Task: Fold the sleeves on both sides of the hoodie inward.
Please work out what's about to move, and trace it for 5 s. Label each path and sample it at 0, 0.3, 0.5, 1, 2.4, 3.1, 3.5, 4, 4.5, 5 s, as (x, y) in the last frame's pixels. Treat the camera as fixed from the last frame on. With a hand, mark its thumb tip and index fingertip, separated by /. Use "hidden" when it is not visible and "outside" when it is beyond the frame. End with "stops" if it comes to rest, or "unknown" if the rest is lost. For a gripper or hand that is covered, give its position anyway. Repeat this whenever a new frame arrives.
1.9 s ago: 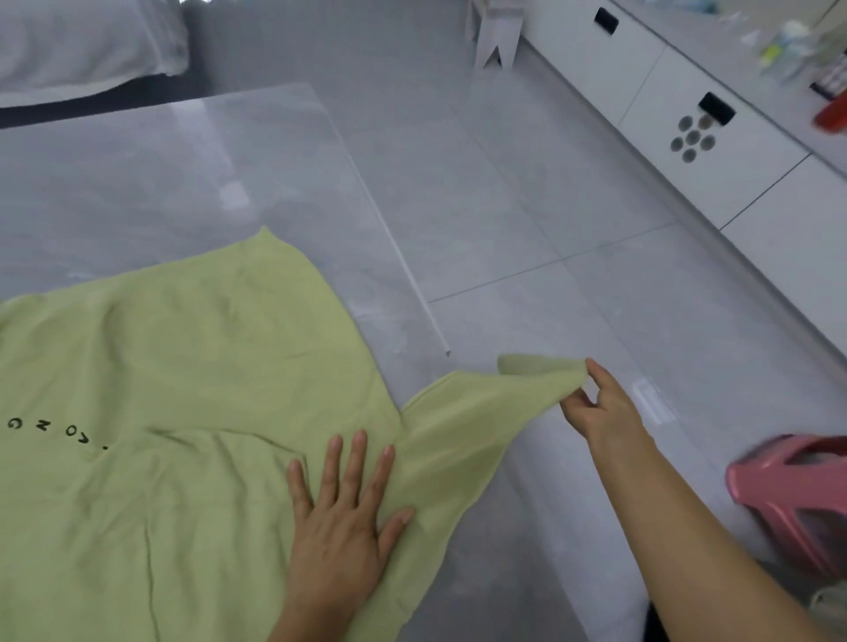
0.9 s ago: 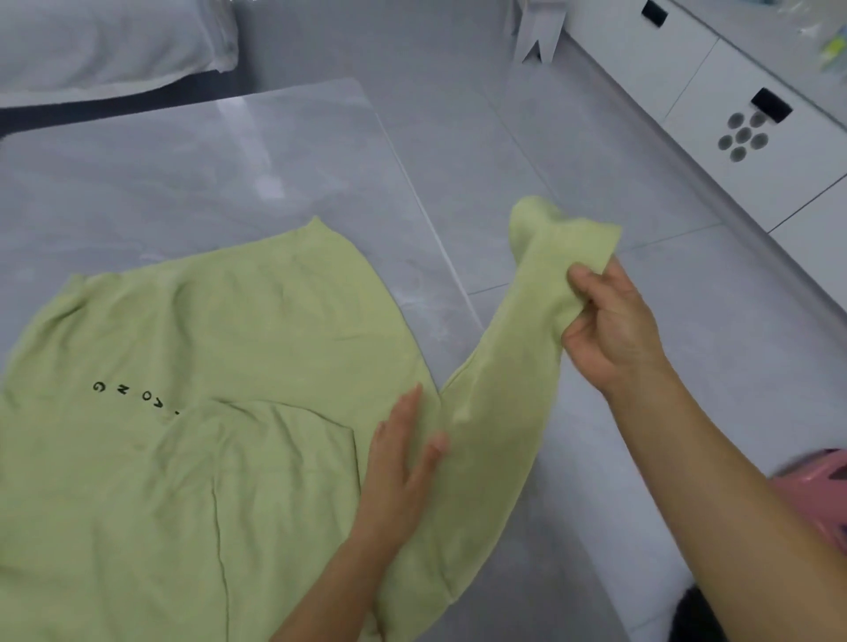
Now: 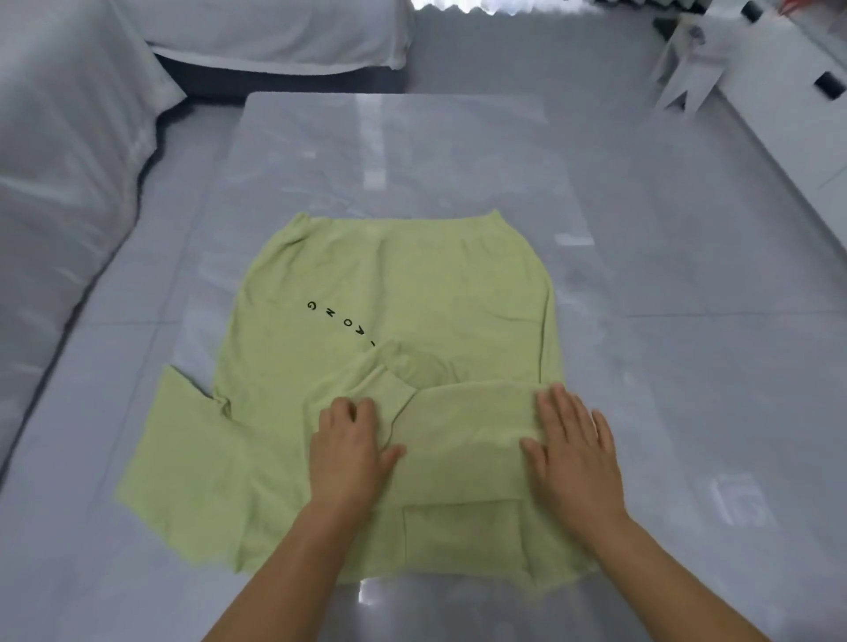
light green hoodie: (394, 377) (399, 381) (397, 383) (392, 383) (414, 380) (395, 386) (391, 387) (393, 385) (382, 383) (362, 386)
left hand: (401, 437)/(369, 406) (279, 425)/(267, 431) (252, 435)/(248, 426) (269, 447)/(269, 443) (339, 461)/(310, 423) (315, 462)/(308, 436) (224, 463)/(224, 435) (137, 464)/(161, 468) (29, 423)/(72, 435) outside/(89, 337)
right hand: (531, 426)/(545, 399) (592, 464)/(609, 429) (533, 459)/(544, 421) (550, 421)/(568, 384) (490, 438)/(504, 400) (377, 472)/(394, 429) (378, 471)/(394, 427) (380, 472)/(396, 428) (381, 473)/(394, 427) (360, 453)/(377, 409)

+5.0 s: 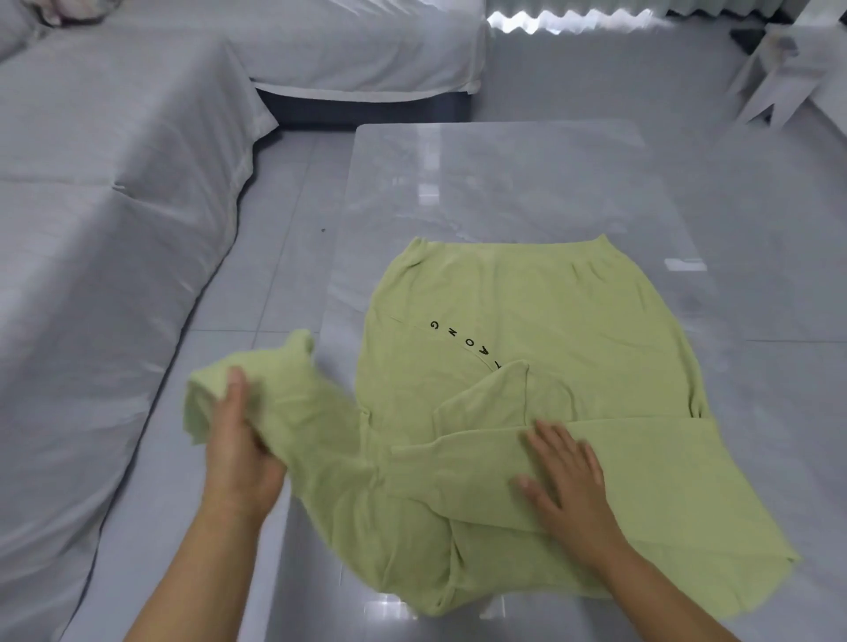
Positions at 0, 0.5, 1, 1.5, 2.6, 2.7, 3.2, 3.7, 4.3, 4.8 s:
light green hoodie: (527, 408) (544, 408) (548, 408) (531, 405) (535, 401) (535, 400) (535, 399) (535, 403) (569, 395) (570, 400)
left hand: (244, 357)/(290, 353) (496, 564)/(480, 491) (344, 516)/(362, 486) (426, 473)/(400, 430) (378, 350)/(355, 352) (388, 344)/(368, 346) (376, 356)/(378, 359) (383, 340)/(383, 340) (464, 284)/(460, 282) (518, 335)/(492, 298)
right hand: (514, 470)/(515, 427) (712, 415)/(637, 408) (686, 420)/(675, 412) (682, 468)/(707, 492) (339, 516)/(360, 496) (317, 505)/(364, 494) (358, 465)/(388, 467) (356, 495)/(373, 486) (481, 460)/(486, 471) (541, 487)/(544, 491)

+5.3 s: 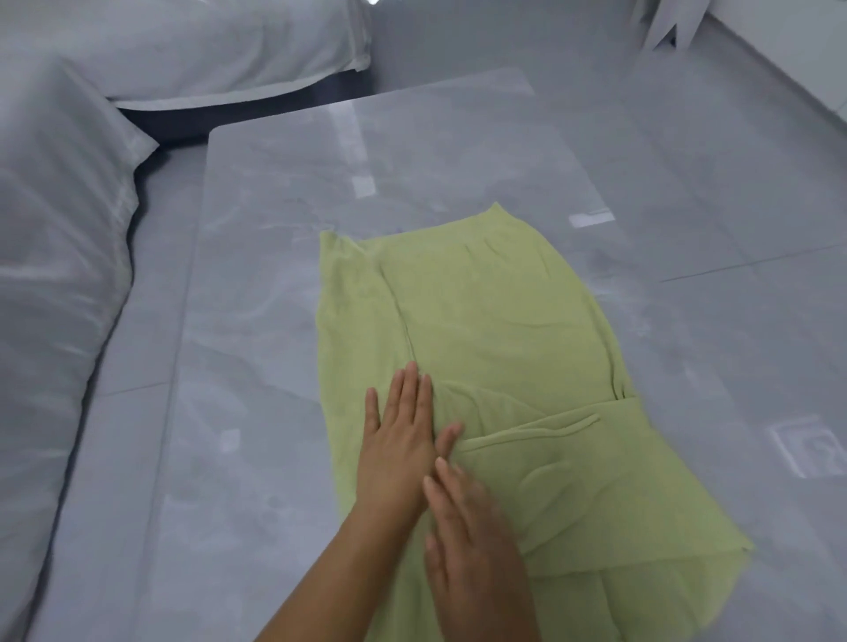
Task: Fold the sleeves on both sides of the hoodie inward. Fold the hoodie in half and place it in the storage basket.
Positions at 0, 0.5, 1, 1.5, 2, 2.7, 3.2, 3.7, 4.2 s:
light green hoodie: (479, 413) (478, 413) (479, 418) (478, 418) (484, 414) (474, 380) (471, 402) (453, 397) (445, 380)
left hand: (448, 411)/(419, 405) (424, 433)/(404, 417) (424, 437)/(398, 406) (442, 508)/(407, 457) (500, 437)/(486, 402) (592, 302)/(562, 282) (490, 256)/(478, 259) (438, 283)/(414, 266) (471, 255)/(445, 231)
right hand: (431, 512)/(424, 475) (414, 539)/(437, 483) (426, 540)/(437, 481) (563, 471)/(596, 464) (638, 455)/(683, 444) (658, 438)/(670, 469) (554, 511)/(558, 501) (508, 469)/(507, 506) (471, 490)/(469, 441)

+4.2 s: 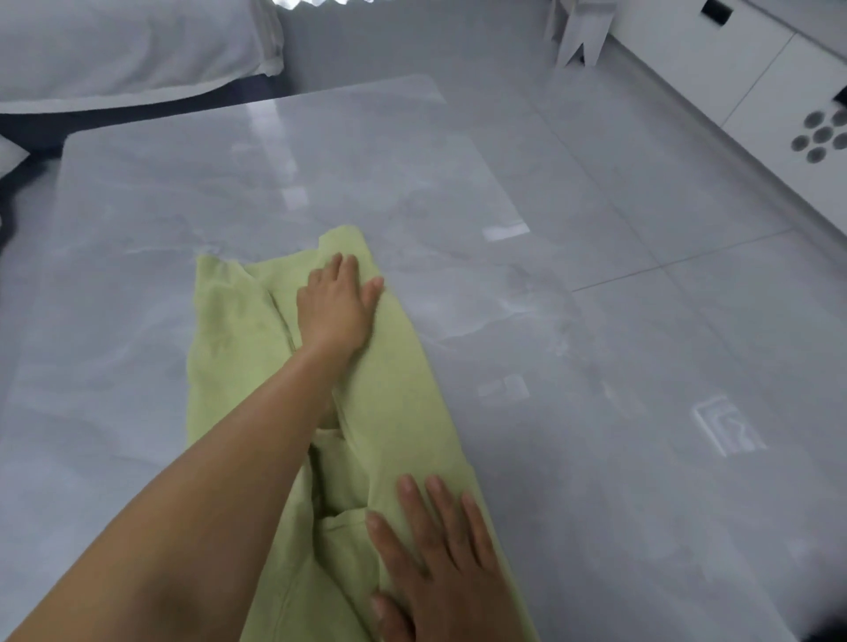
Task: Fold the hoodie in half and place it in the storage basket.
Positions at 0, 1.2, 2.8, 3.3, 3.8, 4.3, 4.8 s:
light green hoodie: (344, 430) (325, 473) hidden outside outside outside outside
left hand: (373, 278)/(345, 252) (340, 544)/(322, 497) unknown
right hand: (371, 573)/(373, 505) (389, 553)/(390, 491) unknown

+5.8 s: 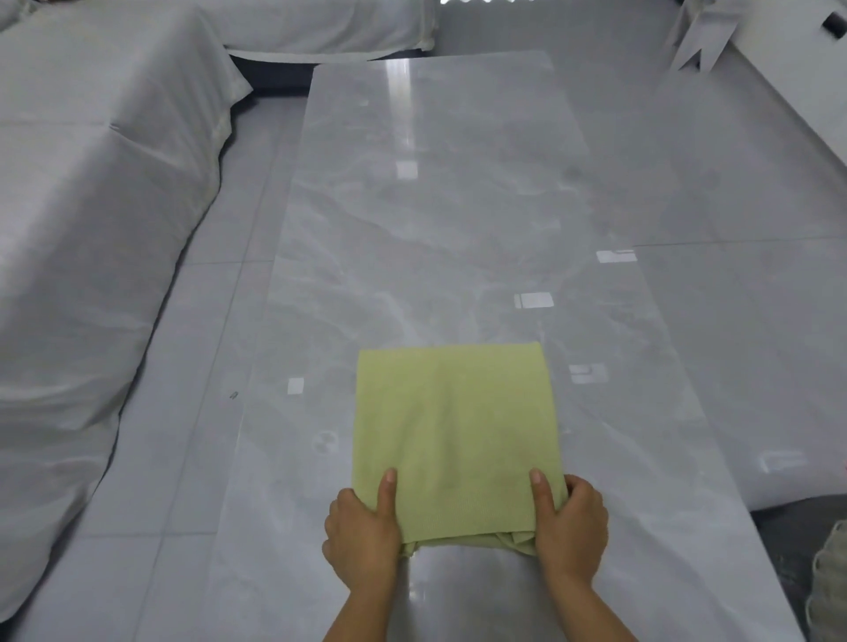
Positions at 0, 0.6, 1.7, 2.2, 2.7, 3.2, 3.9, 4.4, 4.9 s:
light green hoodie: (457, 443) (456, 443) (455, 445) (459, 445) (843, 499) hidden outside (846, 629) outside
left hand: (384, 468)/(367, 506) (397, 440)/(361, 417) (404, 433)/(392, 451) (375, 414)/(368, 416) (617, 504)/(573, 379) outside outside (790, 603)/(769, 592) (790, 478)/(796, 451)
right hand: (533, 464)/(552, 486) (519, 443)/(544, 419) (515, 412)/(524, 436) (537, 421)/(544, 414) outside unknown

